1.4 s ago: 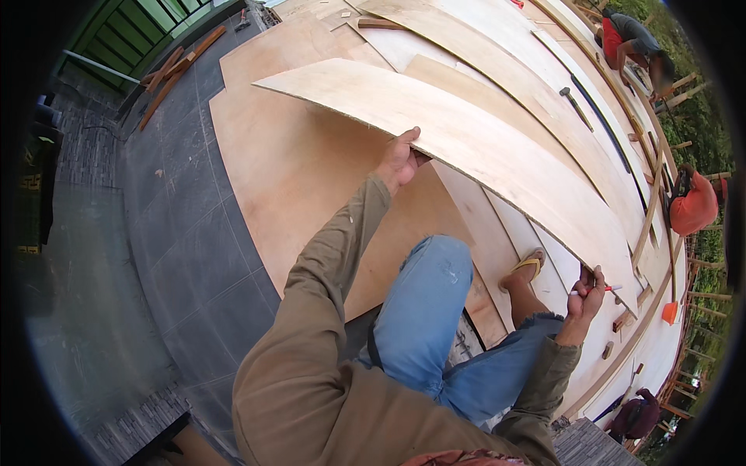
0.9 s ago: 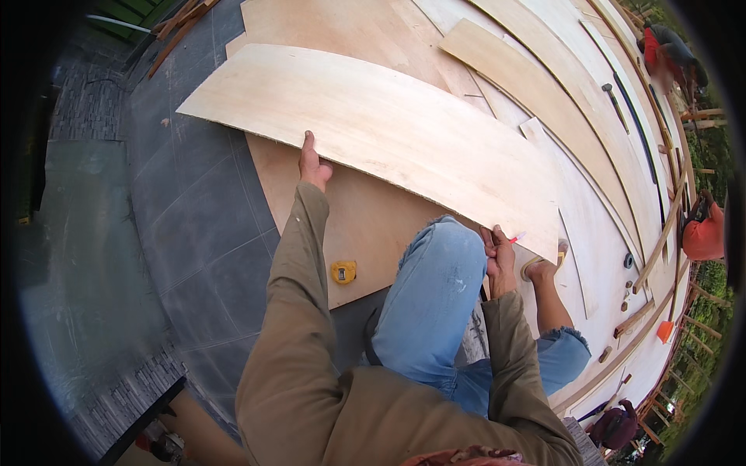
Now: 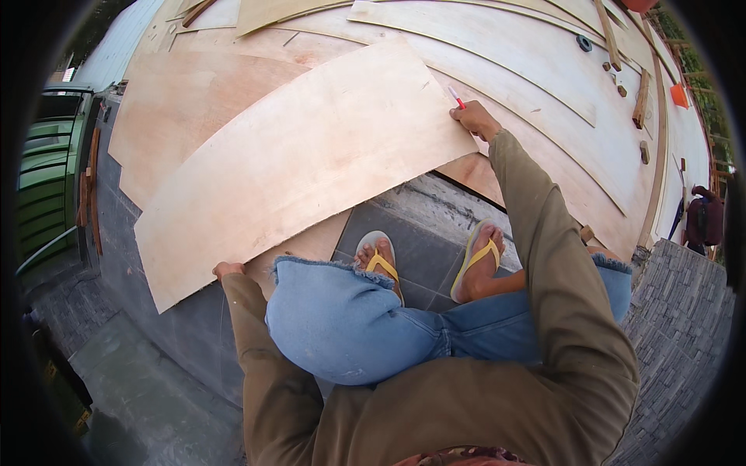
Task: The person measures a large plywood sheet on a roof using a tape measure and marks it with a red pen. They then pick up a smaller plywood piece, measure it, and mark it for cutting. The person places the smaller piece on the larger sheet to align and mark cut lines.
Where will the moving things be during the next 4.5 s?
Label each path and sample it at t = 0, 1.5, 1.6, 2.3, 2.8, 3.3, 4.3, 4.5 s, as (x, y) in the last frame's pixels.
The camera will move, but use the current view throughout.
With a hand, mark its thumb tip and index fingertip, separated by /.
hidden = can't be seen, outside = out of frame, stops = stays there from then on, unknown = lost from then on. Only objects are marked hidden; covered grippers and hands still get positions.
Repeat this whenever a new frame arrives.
smaller rectangular plywood piece: (301, 157) (288, 107) (298, 136) (289, 153) (233, 126) (222, 150) (217, 161) (238, 144)
red pen with white cap: (459, 103) (490, 8) (485, 27) (477, 96) (397, 51) (382, 111) (415, 98) (410, 105)
left hand: (218, 265)/(223, 265) (258, 188)/(246, 204) (269, 202)/(265, 220) (271, 222)/(279, 218) (212, 205)/(222, 210) (290, 227)/(306, 236) (263, 243)/(274, 247) (270, 223)/(282, 227)
right hand: (449, 110)/(457, 119) (466, 16)/(472, 29) (465, 38)/(477, 48) (471, 113)/(477, 115) (379, 69)/(386, 69) (370, 133)/(374, 131) (408, 116)/(408, 115) (403, 121)/(404, 119)

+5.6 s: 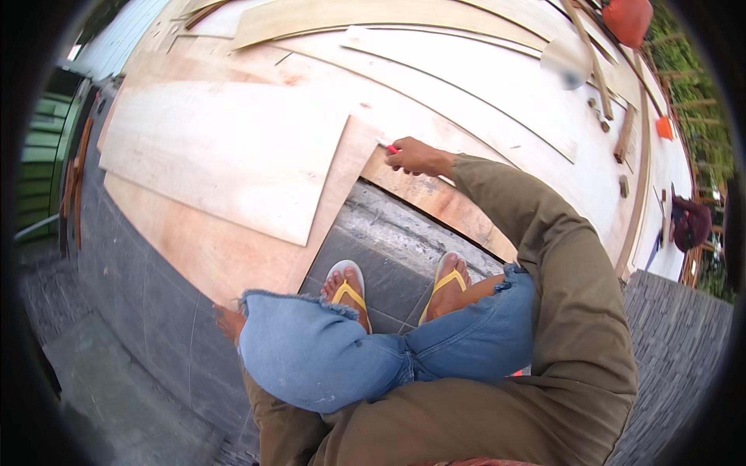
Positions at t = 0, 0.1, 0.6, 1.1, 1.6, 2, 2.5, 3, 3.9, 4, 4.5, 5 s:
smaller rectangular plywood piece: (216, 154) (216, 154) (216, 154) (216, 154) (216, 154) (216, 154) (216, 154) (216, 154) (207, 151) (205, 152) (200, 177) (229, 169)
red pen with white cap: (390, 148) (380, 147) (322, 202) (326, 193) (314, 200) (315, 202) (322, 201) (351, 170) (334, 93) (332, 89) (329, 135) (382, 119)
left hand: (240, 300)/(214, 306) (239, 276)/(211, 274) (338, 207)/(333, 188) (305, 198)/(303, 205) (295, 194)/(301, 189) (303, 196)/(308, 191) (309, 190)/(319, 189) (299, 210)/(296, 212) (296, 225)/(282, 228) (291, 224)/(280, 228) (252, 279)/(266, 278) (311, 271)/(318, 280)
right hand: (387, 162)/(392, 164) (379, 160)/(388, 168) (331, 201)/(328, 199) (358, 192)/(358, 190) (343, 214)/(347, 206) (344, 216)/(345, 209) (348, 215)/(350, 209) (368, 183)/(363, 178) (334, 115)/(342, 99) (331, 110)/(341, 96) (340, 159)/(348, 146) (389, 139)/(396, 128)

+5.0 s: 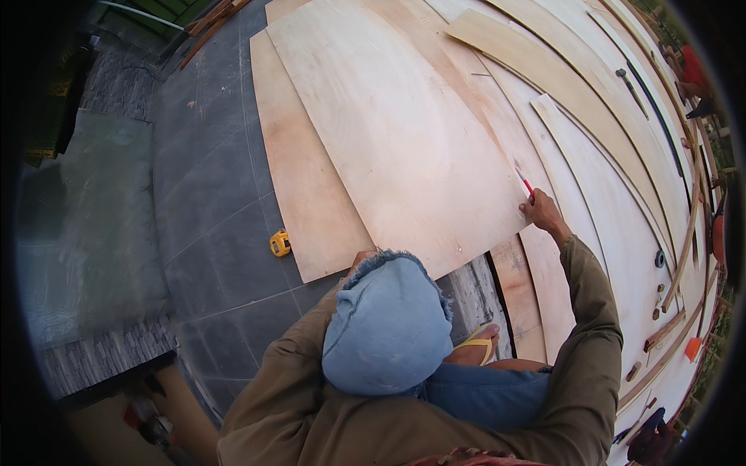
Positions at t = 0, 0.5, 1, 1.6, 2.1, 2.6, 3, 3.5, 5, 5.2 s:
smaller rectangular plywood piece: (385, 122) (396, 131) (396, 125) (393, 129) (394, 102) (403, 114) (406, 124) (402, 116) stops
red pen with white cap: (528, 188) (539, 185) (536, 188) (541, 194) (512, 158) (538, 180) (540, 182) (532, 177) stops
left hand: (384, 253)/(381, 265) (416, 255)/(414, 265) (403, 247)/(398, 255) (401, 292)/(399, 298) (362, 199)/(362, 206) (385, 219)/(377, 221) (384, 222)/(371, 217) (380, 214)/(368, 207) (392, 252)/(389, 229) (391, 251)/(388, 228)
right hand: (522, 206)/(532, 202) (533, 204)/(543, 200) (526, 208)/(538, 202) (535, 212)/(546, 211) (506, 177)/(516, 178) (523, 194)/(528, 195) (520, 199)/(528, 198) (517, 191)/(523, 194) stops

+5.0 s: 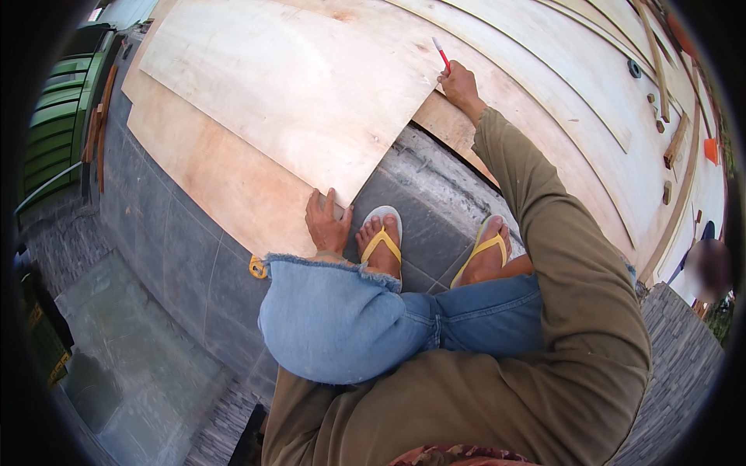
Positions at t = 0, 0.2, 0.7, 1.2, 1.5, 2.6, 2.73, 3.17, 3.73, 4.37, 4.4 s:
smaller rectangular plywood piece: (282, 84) (282, 85) (277, 90) (248, 90) (245, 86) (245, 90) (245, 88) (221, 62) (184, 126) (223, 132) (226, 131)
red pen with white cap: (443, 56) (443, 57) (449, 54) (449, 56) (448, 56) (458, 54) (471, 56) outside (319, 152) (422, 65) (424, 66)
left hand: (349, 209)/(332, 190) (348, 208)/(330, 191) (350, 208)/(332, 190) (357, 206)/(337, 189) (358, 206)/(338, 189) (348, 189)/(329, 182) (340, 185)/(319, 183) (352, 149)/(340, 146) (206, 162)/(223, 140) (286, 191)/(293, 175) (288, 188)/(298, 174)
right hand: (437, 76)/(445, 75) (437, 77)/(445, 75) (439, 76)/(446, 75) (438, 78)/(448, 75) (435, 77)/(447, 74) (431, 59)/(438, 65) (439, 59)/(445, 63) outside (308, 235)/(329, 180) (397, 87)/(415, 85) (398, 87)/(416, 87)

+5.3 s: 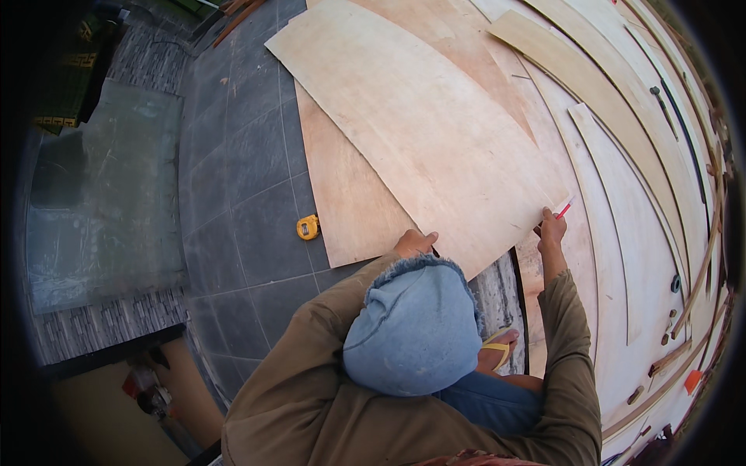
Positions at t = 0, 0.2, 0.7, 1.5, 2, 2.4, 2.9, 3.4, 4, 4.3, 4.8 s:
smaller rectangular plywood piece: (417, 122) (419, 124) (419, 141) (434, 148) (470, 153) (479, 161) (479, 161) (481, 173) (480, 170) (497, 176) (510, 191)
red pen with white cap: (563, 211) (562, 209) (557, 213) (589, 221) (588, 206) (574, 193) (554, 152) (558, 220) (573, 225) (589, 226) (607, 242)
yellow tape measure: (308, 227) (308, 227) (308, 227) (308, 227) (335, 235) (375, 247) (465, 272) (365, 183) (385, 160) (390, 180) (390, 229)
left hand: (434, 234)/(427, 252) (411, 233)/(407, 244) (403, 190)/(395, 194) (410, 192)/(412, 195) (325, 223)/(313, 196) (388, 284)/(397, 266) (422, 319)/(423, 310) (361, 157)/(364, 165) (385, 130)/(394, 140) (399, 145)/(400, 167) (397, 191)/(398, 217)
right hand: (544, 207)/(548, 213) (542, 209)/(546, 214) (535, 213)/(535, 214) (566, 217)/(570, 224) (567, 206)/(571, 213) (558, 198)/(562, 201) (548, 163)/(547, 169) (546, 223)/(551, 232) (560, 225)/(563, 235) (574, 229)/(578, 239) (591, 241)/(592, 255)

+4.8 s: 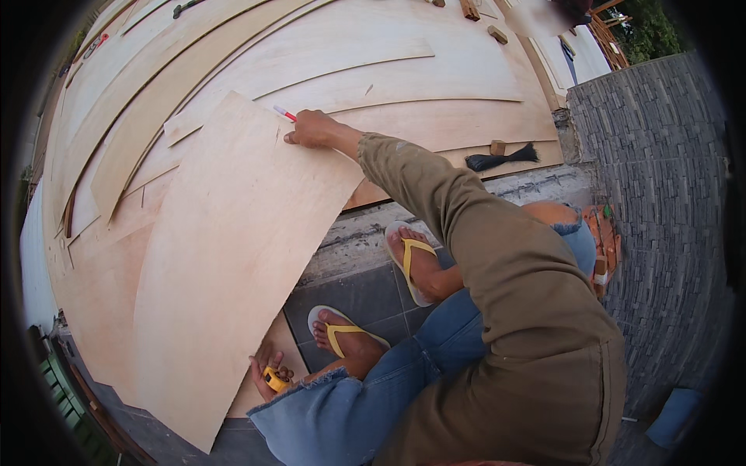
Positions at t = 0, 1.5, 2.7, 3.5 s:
smaller rectangular plywood piece: (227, 262) (225, 350) (192, 362) (228, 327)
red pen with white cap: (289, 115) (258, 143) (190, 135) (199, 249)
yellow tape measure: (276, 379) hidden (261, 410) (290, 372)
left hand: (247, 358)/(271, 356) (313, 354)/(320, 356) (232, 418)/(237, 406) (265, 364)/(277, 357)
right hand: (286, 140)/(305, 133) (260, 163)/(268, 152) (196, 160)/(211, 137) (207, 261)/(218, 249)

